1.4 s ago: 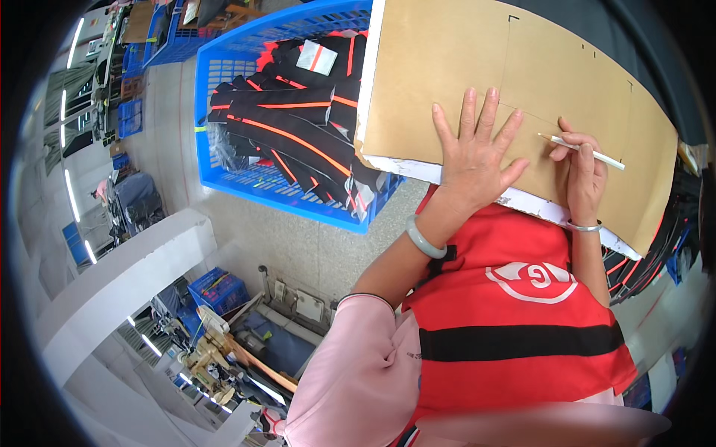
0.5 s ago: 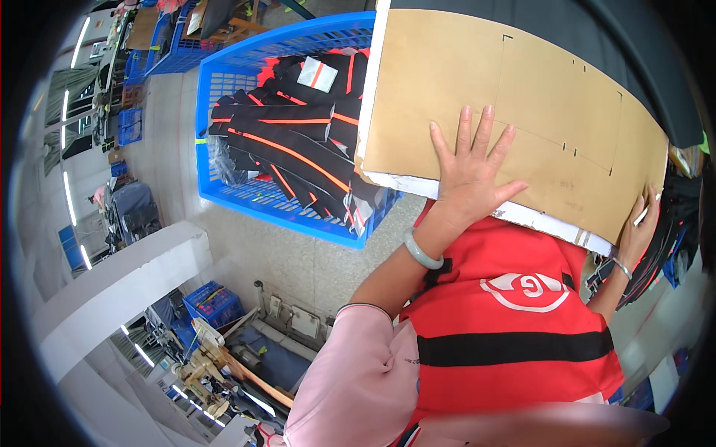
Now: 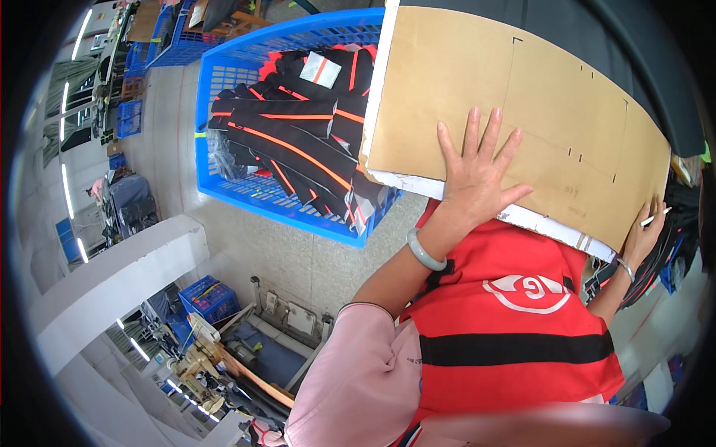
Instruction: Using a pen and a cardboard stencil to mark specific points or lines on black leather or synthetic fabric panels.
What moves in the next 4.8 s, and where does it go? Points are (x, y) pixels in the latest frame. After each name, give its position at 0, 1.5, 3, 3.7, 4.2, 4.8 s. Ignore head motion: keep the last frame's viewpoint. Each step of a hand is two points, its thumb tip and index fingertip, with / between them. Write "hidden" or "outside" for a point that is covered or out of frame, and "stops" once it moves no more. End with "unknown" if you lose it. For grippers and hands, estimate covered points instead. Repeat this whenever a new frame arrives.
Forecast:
white marking pencil: (656, 216) (657, 213) (633, 218) (643, 227) stops
right hand: (649, 202)/(660, 196) (648, 201)/(657, 197) (628, 212)/(637, 202) (640, 215)/(647, 203) stops

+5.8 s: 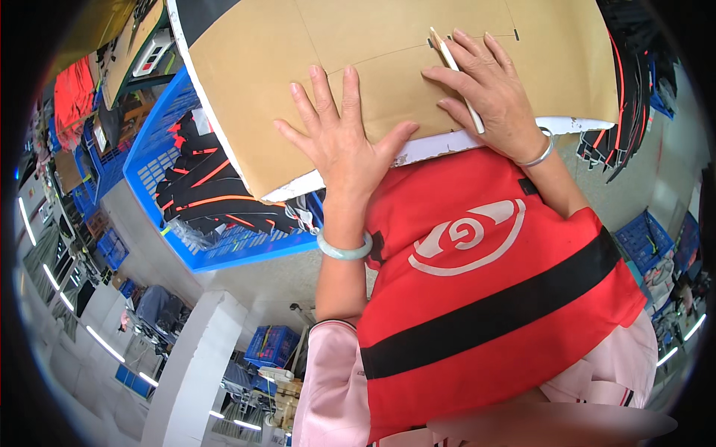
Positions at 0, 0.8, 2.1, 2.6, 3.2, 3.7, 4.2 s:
white marking pencil: (458, 80) (477, 71) (494, 45) (485, 47) (564, 47) (527, 29) (362, 35)
right hand: (445, 99)/(431, 71) (459, 80)/(446, 46) (470, 32)/(462, 39) (450, 44)/(450, 44) (547, 31)/(536, 36) (509, 16)/(496, 17) (336, 48)/(347, 50)

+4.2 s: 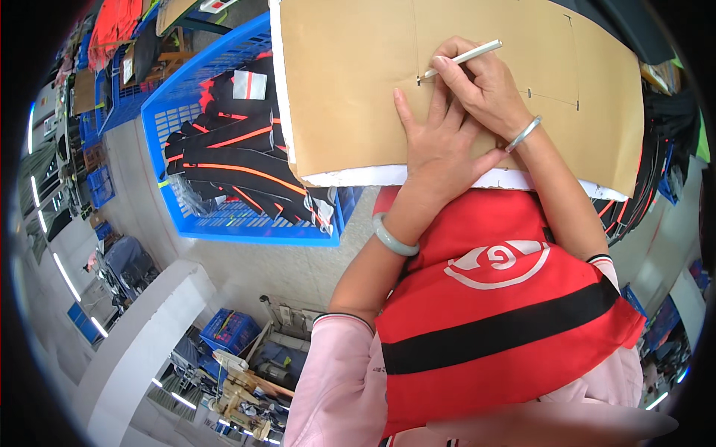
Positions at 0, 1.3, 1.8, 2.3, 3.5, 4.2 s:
white marking pencil: (460, 59) outside outside (562, 2) (554, 6) (593, 28)
right hand: (435, 61)/(438, 67) outside outside outside outside (584, 13)/(575, 8)

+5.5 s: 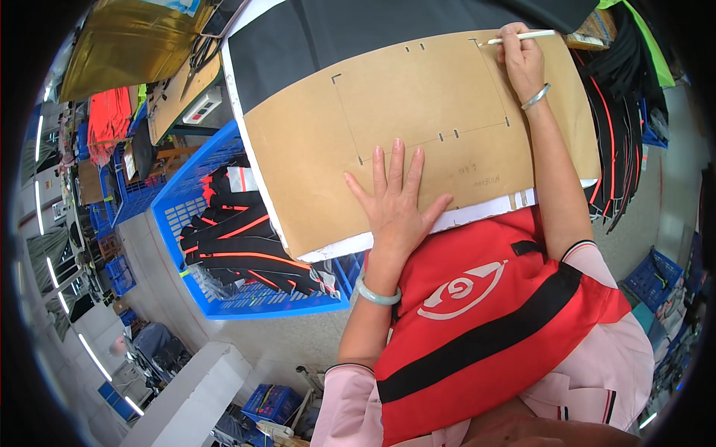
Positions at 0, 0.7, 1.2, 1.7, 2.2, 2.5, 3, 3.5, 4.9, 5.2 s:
white marking pencil: (517, 37) (529, 83) (534, 109) (599, 184) (475, 197) (468, 197) (459, 189) (463, 199) (457, 190) (458, 191)
brown cardboard stencil: (420, 127) (420, 127) (420, 127) (417, 118) (414, 110) (412, 111) (405, 111) (394, 105) stops
left hand: (444, 198)/(419, 150) (445, 193)/(421, 148) (453, 219)/(434, 163) (442, 198)/(435, 168) (434, 178)/(430, 156) (430, 174)/(427, 151) (415, 172)/(412, 151) (401, 172)/(390, 150) (401, 171)/(397, 154) (401, 173)/(398, 155)
right hand: (500, 28)/(495, 36) (521, 72)/(508, 67) (520, 104)/(510, 95) (620, 171)/(574, 129) (469, 206)/(459, 183) (468, 199)/(462, 186) (463, 200)/(455, 183) (464, 199)/(466, 196) (459, 203)/(458, 187) (459, 204)/(458, 188)

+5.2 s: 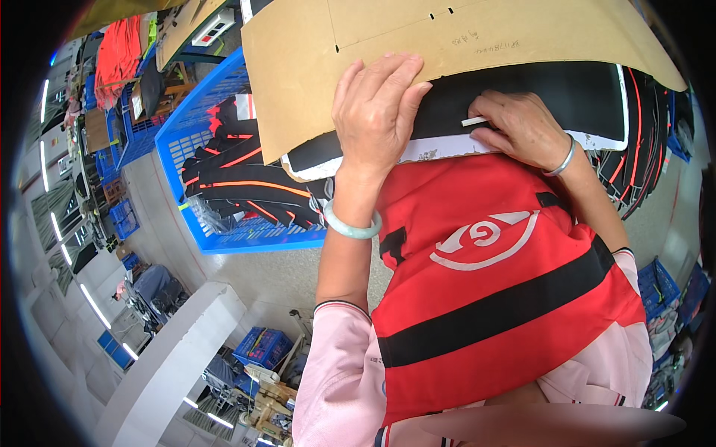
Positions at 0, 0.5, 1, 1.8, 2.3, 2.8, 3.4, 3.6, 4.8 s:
white marking pencil: (481, 120) (482, 120) (485, 121) (483, 121) (481, 120) (492, 99) (484, 95) (484, 95) (504, 102)
brown cardboard stencil: (414, 18) (419, 22) (422, 26) (421, 26) (421, 26) (421, 27) (422, 30) (422, 30) (418, 21)
black synthetic leather panel: (450, 97) (450, 97) (450, 97) (450, 97) (450, 97) (450, 97) (472, 107) (472, 106) (476, 95)
left hand: (421, 80)/(419, 62) (436, 93)/(425, 70) (439, 97)/(430, 75) unknown
right hand: (482, 134)/(482, 116) (482, 134)/(482, 118) (481, 127)/(483, 117) (482, 135)/(483, 117) (480, 134)/(481, 118) (491, 123)/(487, 90) (486, 97)/(484, 86) (486, 98)/(485, 87) (489, 108)/(496, 101)

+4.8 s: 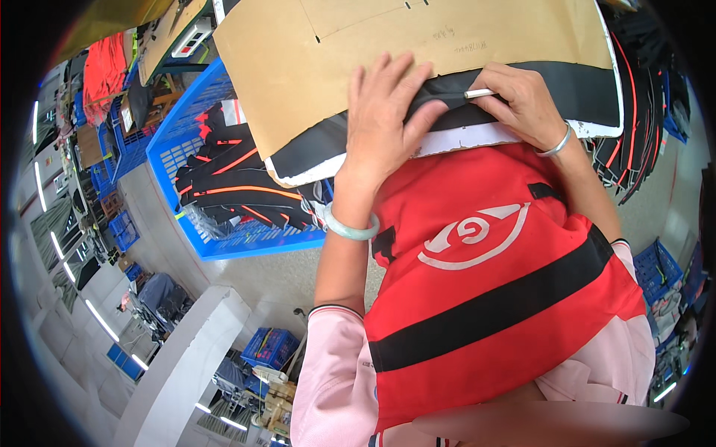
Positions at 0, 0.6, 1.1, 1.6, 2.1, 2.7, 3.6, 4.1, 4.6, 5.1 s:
white marking pencil: (490, 92) (476, 106) outside hidden hidden outside (514, 25) (502, 51) (527, 42) (549, 64)
brown cardboard stencil: (394, 13) outside outside (376, 38) (393, 26) (397, 19) (403, 18) (420, 35) (429, 42) (431, 40)
black synthetic leather panel: (453, 89) (438, 68) hidden outside outside hidden hidden hidden hidden hidden
left hand: (430, 104)/(431, 67) (380, 47)/(388, 12) (340, 113)/(344, 52) (405, 155)/(416, 126) (438, 146)/(436, 113) (444, 139)/(445, 104) (454, 140)/(452, 77) (453, 139)/(448, 84) (452, 136)/(450, 88) unknown
right hand: (475, 98)/(482, 90) (474, 105)/(477, 100) outside unknown

